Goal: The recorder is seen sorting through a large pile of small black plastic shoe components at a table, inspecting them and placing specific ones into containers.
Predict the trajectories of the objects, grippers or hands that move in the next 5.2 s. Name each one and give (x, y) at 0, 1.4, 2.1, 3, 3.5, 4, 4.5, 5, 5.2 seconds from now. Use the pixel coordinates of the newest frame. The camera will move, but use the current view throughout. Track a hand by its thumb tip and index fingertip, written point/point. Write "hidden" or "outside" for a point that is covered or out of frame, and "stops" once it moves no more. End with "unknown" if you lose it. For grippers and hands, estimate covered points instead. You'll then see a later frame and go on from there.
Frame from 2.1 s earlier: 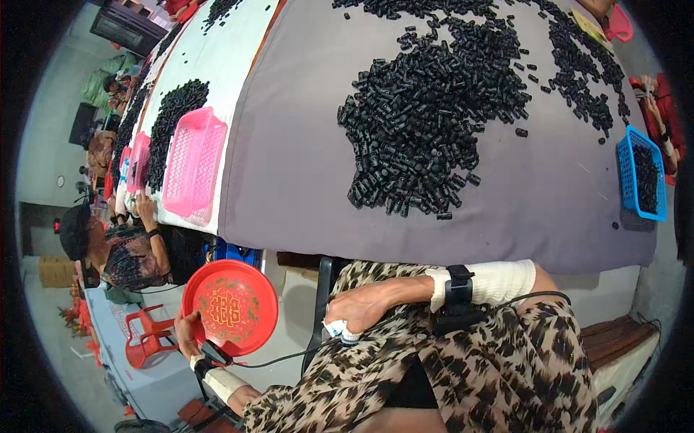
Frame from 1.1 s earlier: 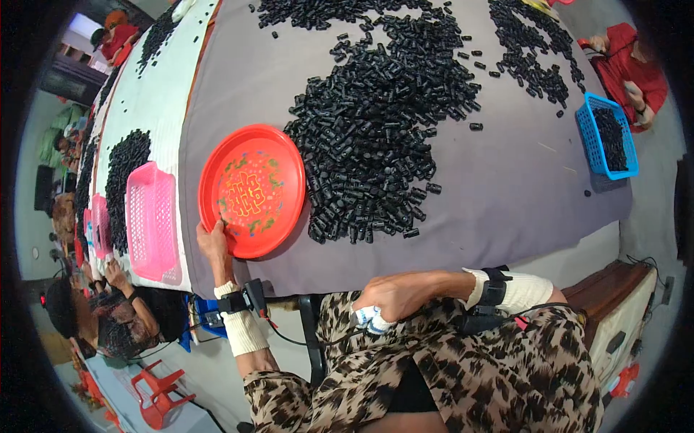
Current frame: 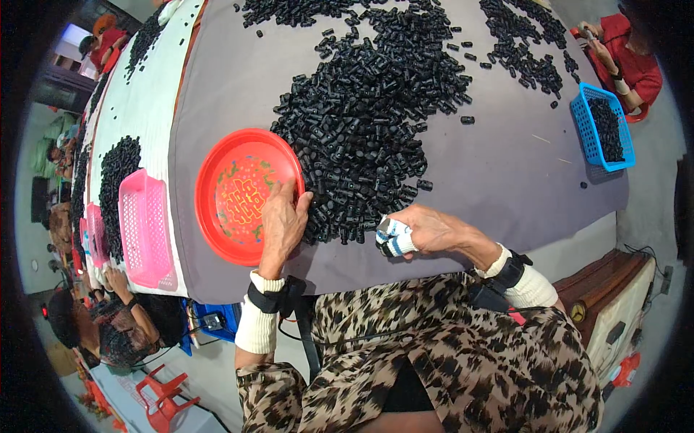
small metal trimming blade: (384, 226) hidden hidden hidden (397, 148) (350, 112) (343, 113) (335, 127) (331, 131)
left hand: (307, 195)/(296, 189) (314, 193)/(309, 182) (168, 110)/(169, 99) (320, 171)/(322, 165) (365, 164)/(367, 152) (302, 158)/(308, 141) (289, 149)/(301, 124) (282, 153)/(296, 124) (292, 153)/(309, 126)
right hand: (402, 242)/(397, 247) (465, 126)/(474, 122) (346, 328)/(339, 319) (434, 268)/(433, 265) (409, 169)/(402, 168) (341, 155)/(344, 145) (325, 163)/(330, 146) (320, 172)/(327, 153) (324, 182)/(333, 154)

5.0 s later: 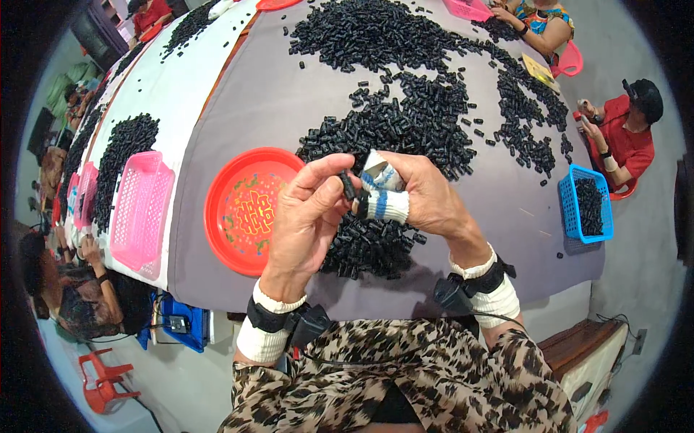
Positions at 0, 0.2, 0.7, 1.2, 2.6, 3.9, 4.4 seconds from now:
small metal trimming blade: (376, 170) (372, 172) (364, 177) (363, 182) (369, 176) (371, 183) (372, 186)
small black plastic component: (348, 186) (355, 192) (359, 192) (358, 197) (359, 188) (366, 196) (368, 199)
left hand: (332, 178)/(346, 159) (340, 181)/(356, 163) (345, 177)/(361, 162) (347, 179)/(360, 164) (349, 178)/(360, 163) (353, 182)/(366, 170) (355, 185)/(367, 173)
right hand: (357, 202)/(363, 190) (358, 211)/(366, 191) (360, 218)/(359, 189) (358, 216)/(359, 196) (359, 213)/(371, 195) (364, 221)/(377, 198) (367, 219)/(375, 204)

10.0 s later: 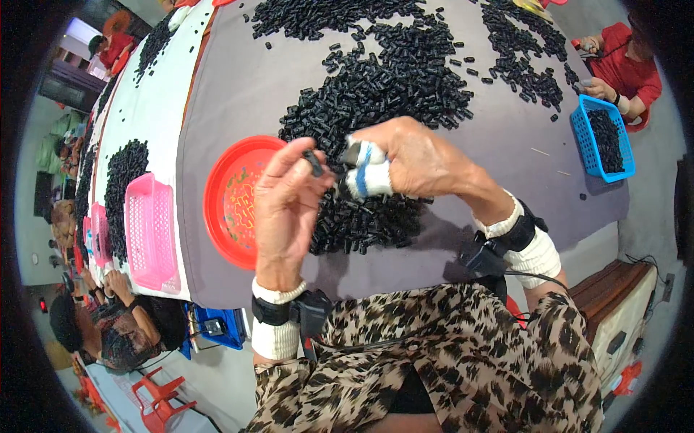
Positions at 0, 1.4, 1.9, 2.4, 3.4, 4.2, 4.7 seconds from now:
small metal trimming blade: (350, 155) (350, 116) (311, 130) (320, 130) (351, 131) (338, 139) (336, 145)
small black plastic component: (313, 162) (249, 253) stops
small black plastic component: hidden (305, 147) (298, 155) (301, 161) (324, 151) (331, 158) (333, 161)
left hand: (302, 164)/(307, 139) (292, 146)/(303, 123) (279, 159)/(289, 133) (279, 160)/(284, 136) (304, 153)/(316, 125) (310, 152)/(325, 129) (313, 150)/(326, 131)
right hand: (349, 186)/(361, 175) (336, 156)/(355, 148) (312, 176)/(318, 159) (316, 179)/(327, 159) (336, 169)/(344, 158) (334, 186)/(347, 159) (332, 183)/(352, 159)

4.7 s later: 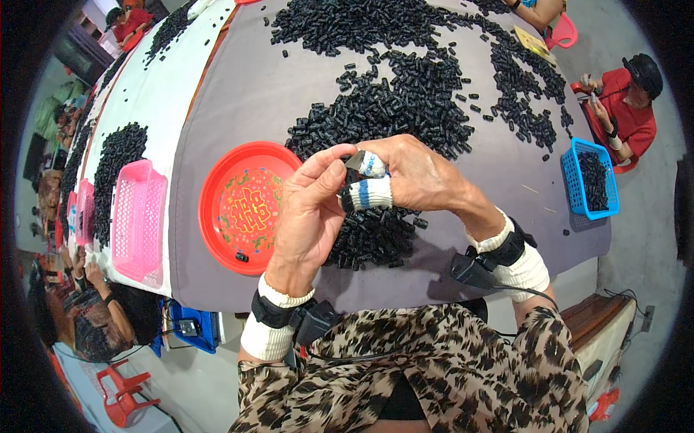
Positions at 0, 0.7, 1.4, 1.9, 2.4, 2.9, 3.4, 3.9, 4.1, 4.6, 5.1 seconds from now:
right hand: (348, 197)/(366, 177) (356, 203)/(365, 181) (358, 207)/(361, 184) (355, 207)/(366, 181) (356, 207)/(361, 184) (356, 202)/(364, 183) (357, 201)/(363, 179) (362, 202)/(368, 182) (362, 203)/(365, 182) (357, 206)/(365, 188) (358, 209)/(363, 184)

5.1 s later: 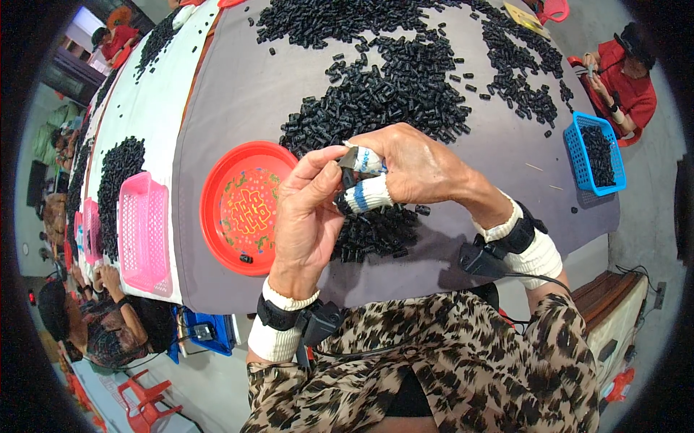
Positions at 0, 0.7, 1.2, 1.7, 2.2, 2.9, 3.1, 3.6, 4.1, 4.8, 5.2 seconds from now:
small metal trimming blade: (348, 158) (355, 152) (363, 161) (365, 161) (360, 164) (345, 167) (347, 167) (351, 151) (354, 150) (399, 122) (406, 127)
small black plastic component: (348, 176) (347, 169) (353, 188) (346, 180) (338, 188) (342, 183) (344, 183) (338, 168) (335, 175) (278, 179) (259, 181)
left hand: (329, 164)/(339, 147) (330, 162)/(343, 145) (345, 173)/(350, 157) (341, 181)/(349, 162) (313, 182)/(338, 160) (320, 171)/(338, 155) (324, 168)/(340, 151) (324, 165)/(336, 144) (321, 175)/(334, 146) (271, 185)/(267, 174) (342, 167)/(333, 163)
right hand: (350, 202)/(354, 176) (350, 200)/(358, 176) (353, 203)/(368, 184) (354, 207)/(365, 189) (344, 213)/(357, 189) (346, 207)/(354, 182) (347, 202)/(357, 180) (344, 191)/(357, 171) (346, 193)/(357, 172) (383, 151)/(402, 154) (396, 153)/(408, 157)

